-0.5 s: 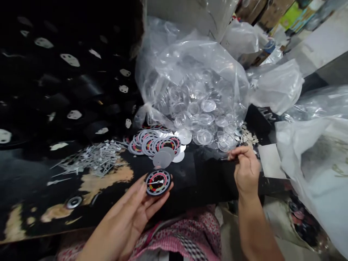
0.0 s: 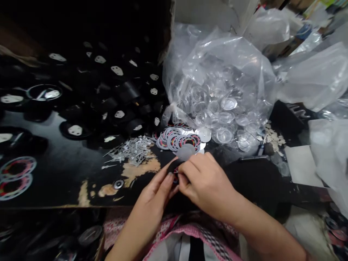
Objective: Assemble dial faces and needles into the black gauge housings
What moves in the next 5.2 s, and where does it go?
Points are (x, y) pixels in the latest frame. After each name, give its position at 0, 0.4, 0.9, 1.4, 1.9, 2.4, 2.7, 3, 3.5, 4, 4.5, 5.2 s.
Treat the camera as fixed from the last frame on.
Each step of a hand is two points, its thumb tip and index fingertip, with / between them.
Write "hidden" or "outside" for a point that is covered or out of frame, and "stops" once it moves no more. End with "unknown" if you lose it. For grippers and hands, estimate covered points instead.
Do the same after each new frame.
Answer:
black gauge housing with dial: (175, 176) (176, 171) (178, 171) (166, 161) (172, 178) hidden hidden hidden hidden hidden hidden hidden
black gauge housing: (109, 140) (109, 140) (109, 140) (109, 140) (109, 140) (109, 140) (105, 143) (133, 173) (149, 173) (152, 169) (155, 166) (164, 176)
clear round plastic cover: hidden hidden hidden (166, 158) (173, 180) hidden hidden hidden hidden hidden hidden hidden
round printed dial face: (185, 152) (185, 152) (185, 152) (185, 152) (185, 152) (185, 152) (185, 152) (185, 152) (182, 157) (179, 162) (175, 171) (161, 178)
left hand: (173, 173)/(175, 163) (171, 169)/(172, 163) (171, 170)/(176, 166) (159, 158)/(168, 157) (182, 181)/(180, 162) (72, 243)/(68, 219) (110, 154)/(94, 136) (131, 177)/(116, 149) (141, 172)/(150, 162) (142, 163)/(156, 156) (145, 166)/(154, 155) (164, 180)/(165, 166)
right hand: (180, 172)/(180, 176) (191, 152)/(190, 154) (207, 113)/(209, 113) (172, 168)/(168, 166) (173, 152)/(178, 170) (165, 165)/(165, 171) (150, 178)/(153, 186) (150, 177)/(152, 177) (184, 159)/(185, 148) (183, 160)/(179, 159) (177, 162)/(173, 162) (167, 172)/(171, 165)

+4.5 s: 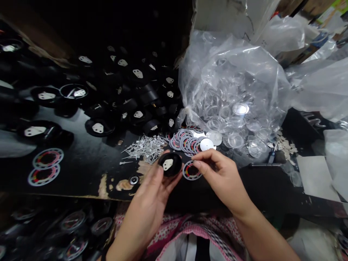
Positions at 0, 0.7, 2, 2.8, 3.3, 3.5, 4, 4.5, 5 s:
black gauge housing: (170, 165) (177, 174) (149, 170) (172, 168) (171, 173) (166, 176) (188, 171) (186, 172) hidden
thin metal press tool: (266, 165) (266, 165) (266, 165) (266, 165) (266, 165) (266, 165) (257, 153) (189, 173) hidden
round printed dial face: (192, 170) (178, 177) (148, 171) (173, 170) (173, 178) (168, 177) (188, 170) (186, 172) hidden
small white gauge needle: hidden hidden (174, 165) (175, 172) (174, 178) (168, 177) (187, 170) hidden hidden
left hand: (163, 164)/(169, 154) (178, 179)/(178, 165) (149, 168)/(154, 160) (174, 172)/(172, 160) (174, 179)/(170, 167) (166, 174)/(163, 163) (179, 168)/(189, 169) (183, 169)/(188, 166) (186, 171)/(187, 168)
right hand: (192, 162)/(188, 161) (182, 171)/(185, 164) (176, 167)/(178, 173) (179, 170)/(182, 178) (178, 175)/(184, 186) (206, 171)/(216, 186) (263, 150)/(256, 147) (197, 164)/(192, 174) (178, 178)/(179, 191)

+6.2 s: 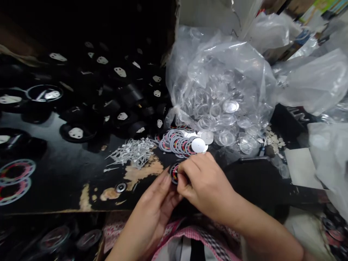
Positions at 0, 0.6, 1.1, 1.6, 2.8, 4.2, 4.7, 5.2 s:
black gauge housing: (76, 133) (76, 133) (76, 133) (76, 133) (76, 133) (71, 135) (158, 181) (159, 177)
clear round plastic cover: hidden hidden (223, 111) (221, 113) (172, 180) hidden hidden hidden
left hand: (173, 176)/(173, 169) (170, 174)/(172, 164) (167, 169)/(175, 166) (168, 167)/(175, 164) (175, 180)/(175, 159) (81, 137)/(52, 116) (159, 188)/(154, 166) (158, 181)/(155, 164)
right hand: (181, 172)/(181, 176) (202, 131)/(204, 128) (218, 111)/(217, 109) (218, 115)/(219, 112) (172, 154)/(175, 169) (157, 184)/(160, 194) (181, 160)/(181, 162) (195, 152)/(194, 141)

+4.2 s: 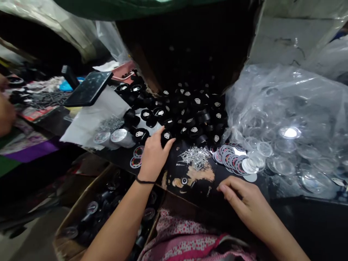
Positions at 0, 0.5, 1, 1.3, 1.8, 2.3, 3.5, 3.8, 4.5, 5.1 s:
black gauge housing: (167, 136) (216, 183) (214, 181) (215, 182) (223, 174) (228, 175) (227, 178) (228, 179) (198, 163) (194, 169)
round printed dial face: hidden hidden (239, 169) (239, 169) (235, 171) (230, 178) (228, 180) (229, 181) (197, 163) (194, 170)
left hand: (174, 139)/(165, 125) (220, 188)/(214, 170) (217, 183)/(210, 169) (212, 173)/(215, 169) (213, 170)/(218, 162) (223, 178)/(223, 165) (222, 175)/(224, 169) (225, 179)/(227, 169) (200, 162)/(202, 155) (195, 169)/(194, 165)
right hand: (219, 184)/(219, 194) (237, 171)/(234, 173) (246, 168)/(245, 158) (243, 167)/(240, 160) (237, 176)/(231, 163) (234, 173)/(233, 171) (231, 172)/(234, 173) (232, 173)/(235, 173) (221, 165)/(218, 162) (218, 167)/(215, 162)

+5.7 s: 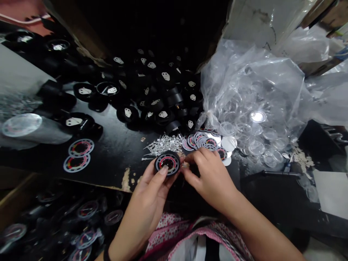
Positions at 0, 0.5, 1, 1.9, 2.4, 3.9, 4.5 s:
black gauge housing: (167, 164) (191, 164) (193, 168) (187, 186) (189, 178) (175, 174) (185, 169)
round printed dial face: (167, 165) (191, 165) (194, 171) (188, 188) (189, 178) (175, 174) (185, 169)
small white gauge needle: (184, 166) (194, 170) (197, 172) hidden hidden (194, 167) (195, 179)
left hand: (168, 164)/(171, 156) (191, 165)/(188, 153) (196, 171)/(192, 163) (184, 192)/(181, 180) (191, 174)/(187, 168) (176, 174)/(177, 164) (186, 170)/(184, 158)
right hand: (183, 166)/(187, 164) (200, 171)/(198, 176) (203, 172)/(204, 181) unknown

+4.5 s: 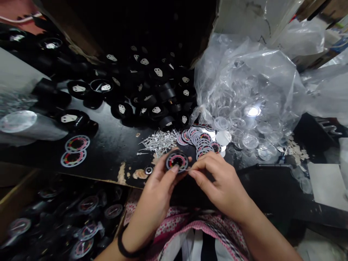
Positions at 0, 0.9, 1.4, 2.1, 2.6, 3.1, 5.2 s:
black gauge housing: (177, 162) (186, 173) (173, 166) (211, 171) (210, 172) (208, 173) (199, 164)
thin metal press tool: (272, 166) (272, 166) (272, 166) (272, 158) (217, 172) hidden (296, 164)
round printed dial face: (177, 162) (174, 165) (173, 167) (211, 171) (210, 172) hidden (199, 165)
small white gauge needle: (186, 171) (188, 179) (176, 168) (211, 171) (210, 171) hidden hidden
left hand: (178, 163)/(177, 152) (190, 181)/(188, 164) (174, 164)/(173, 158) (213, 166)/(211, 166) (209, 168)/(216, 166) (210, 168)/(211, 168) (202, 173)/(197, 159)
right hand: (191, 168)/(192, 174) (196, 175)/(200, 187) (198, 171)/(201, 175) (278, 157)/(275, 154) (229, 170)/(222, 180) (218, 173)/(216, 186) (205, 166)/(205, 168)

